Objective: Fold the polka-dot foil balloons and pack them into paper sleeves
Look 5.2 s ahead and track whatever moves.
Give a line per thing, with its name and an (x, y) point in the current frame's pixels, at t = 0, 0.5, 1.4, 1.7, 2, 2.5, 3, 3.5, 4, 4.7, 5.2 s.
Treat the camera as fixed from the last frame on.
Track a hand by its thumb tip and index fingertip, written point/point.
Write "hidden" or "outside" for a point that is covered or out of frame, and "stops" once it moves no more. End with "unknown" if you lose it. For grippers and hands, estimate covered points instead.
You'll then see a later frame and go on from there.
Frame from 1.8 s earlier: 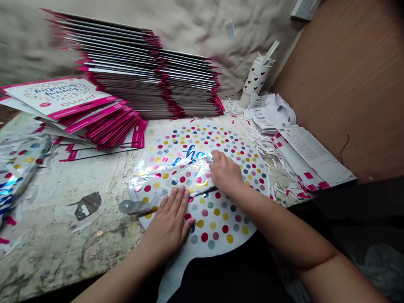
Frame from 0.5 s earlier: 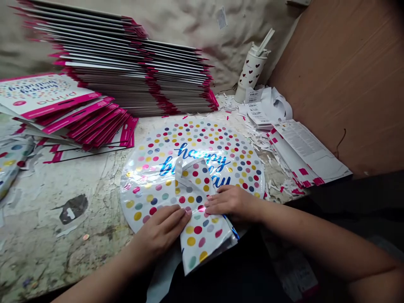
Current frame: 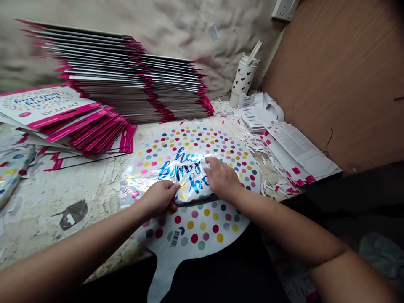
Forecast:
polka-dot foil balloon: (186, 183) (189, 186) (193, 207) (196, 219) (194, 195) (226, 164) (225, 169) (224, 173) (218, 175) hidden hidden
white and pink paper sleeve: (304, 150) (304, 150) (213, 166) (197, 178) (197, 178) (190, 207) (187, 216) (186, 217) (188, 216) (202, 186) (202, 203)
left hand: (184, 185)/(178, 195) (174, 196)/(172, 197) unknown
right hand: (203, 173)/(201, 169) (189, 196)/(188, 173) (221, 182)/(212, 173) (208, 206)/(194, 207) (209, 185)/(206, 180) (230, 165)/(231, 162) (228, 170)/(228, 169) (231, 182)/(227, 175) (216, 169)/(218, 166) (217, 175)/(212, 152) (216, 154)/(212, 161)

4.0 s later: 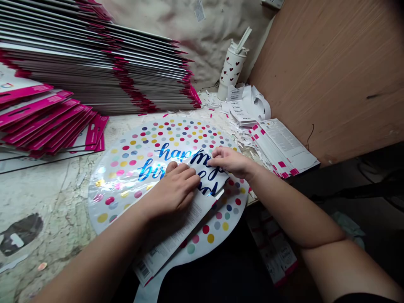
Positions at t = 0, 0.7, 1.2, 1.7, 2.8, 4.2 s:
white and pink paper sleeve: (174, 227) (188, 192) (189, 207) (198, 226) (162, 209) (166, 179)
left hand: (194, 190)/(194, 192) (186, 175)/(189, 173) (167, 200)/(167, 215) (180, 209)/(178, 227) unknown
right hand: (204, 168)/(207, 164) (206, 176)/(200, 150) (204, 152)/(201, 159) (182, 201)/(182, 203) (187, 202)/(168, 198) (172, 219)/(167, 209)

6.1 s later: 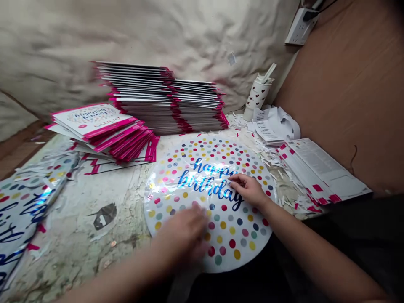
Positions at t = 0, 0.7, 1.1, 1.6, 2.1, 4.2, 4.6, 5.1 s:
polka-dot foil balloon: (208, 189) (210, 192) (208, 185) (203, 186) (202, 169) (177, 166) (177, 165) (181, 156)
right hand: (231, 183)/(228, 179) (214, 241)/(216, 240) (222, 211)/(225, 219) (274, 206)/(255, 189) (244, 156)/(248, 160) (159, 200)/(163, 189) (166, 189)/(166, 187) (205, 175)/(198, 155)

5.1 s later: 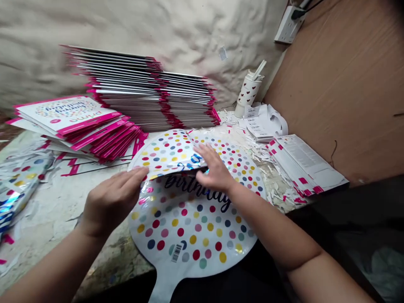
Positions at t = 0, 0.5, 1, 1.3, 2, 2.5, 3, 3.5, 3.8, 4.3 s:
polka-dot foil balloon: (172, 154) (181, 158) (181, 136) (213, 110) (194, 207) (194, 202) (184, 193) (183, 186) (186, 188) (188, 193)
right hand: (197, 173)/(190, 153) (234, 158)/(227, 149) (199, 153)/(187, 140) (241, 110)/(235, 105) (218, 211)/(209, 213) (230, 210)/(222, 211) (221, 184)/(225, 193) (215, 168)/(215, 174) (201, 185)/(202, 167) (213, 215)/(205, 215)

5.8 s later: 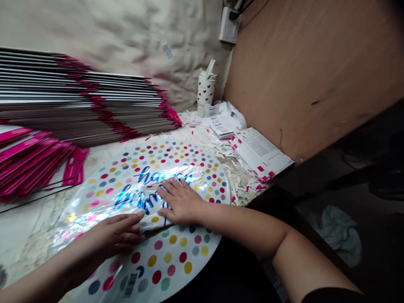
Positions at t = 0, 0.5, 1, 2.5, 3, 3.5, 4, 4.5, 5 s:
polka-dot foil balloon: (151, 209) (155, 235) (159, 276) (191, 203) (152, 191) hidden hidden hidden hidden
white and pink paper sleeve: (264, 151) (270, 149) (159, 215) (144, 249) (142, 210) (118, 197) (159, 228) (156, 230) (156, 222)
right hand: (156, 214)/(157, 190) (253, 146)/(253, 142) (168, 243)/(162, 240) (194, 200)/(196, 196) (170, 199)/(169, 175) (156, 208)/(156, 179) (152, 212)/(153, 215) (152, 218)/(150, 222) (199, 172)/(194, 166)

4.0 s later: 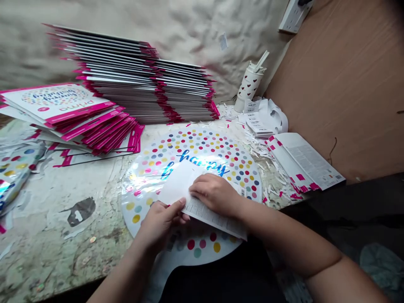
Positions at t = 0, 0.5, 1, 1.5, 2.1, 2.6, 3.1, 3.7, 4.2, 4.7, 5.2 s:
polka-dot foil balloon: (196, 164) (196, 164) (196, 164) (196, 164) (196, 164) (196, 164) (196, 164) (196, 164) (196, 164) (196, 164) (195, 185)
white and pink paper sleeve: (201, 202) (200, 203) (199, 197) (183, 182) (183, 178) (181, 179) (185, 177) (188, 182) (187, 59) (183, 61) (183, 61)
left hand: (189, 199)/(188, 212) (190, 205)/(189, 223) (187, 201)/(187, 213) (168, 215)/(179, 205) (181, 199)/(177, 191) (171, 207)/(174, 207) (175, 201)/(177, 196) (174, 187)/(173, 179) unknown
right hand: (194, 187)/(193, 190) (195, 192)/(191, 195) (237, 163)/(233, 157) (204, 201)/(192, 196) (202, 206)/(191, 193) (190, 214)/(183, 204) (186, 212)/(186, 207) (215, 187)/(205, 177) (190, 60)/(183, 61) (186, 154)/(191, 158) (201, 229)/(205, 232)

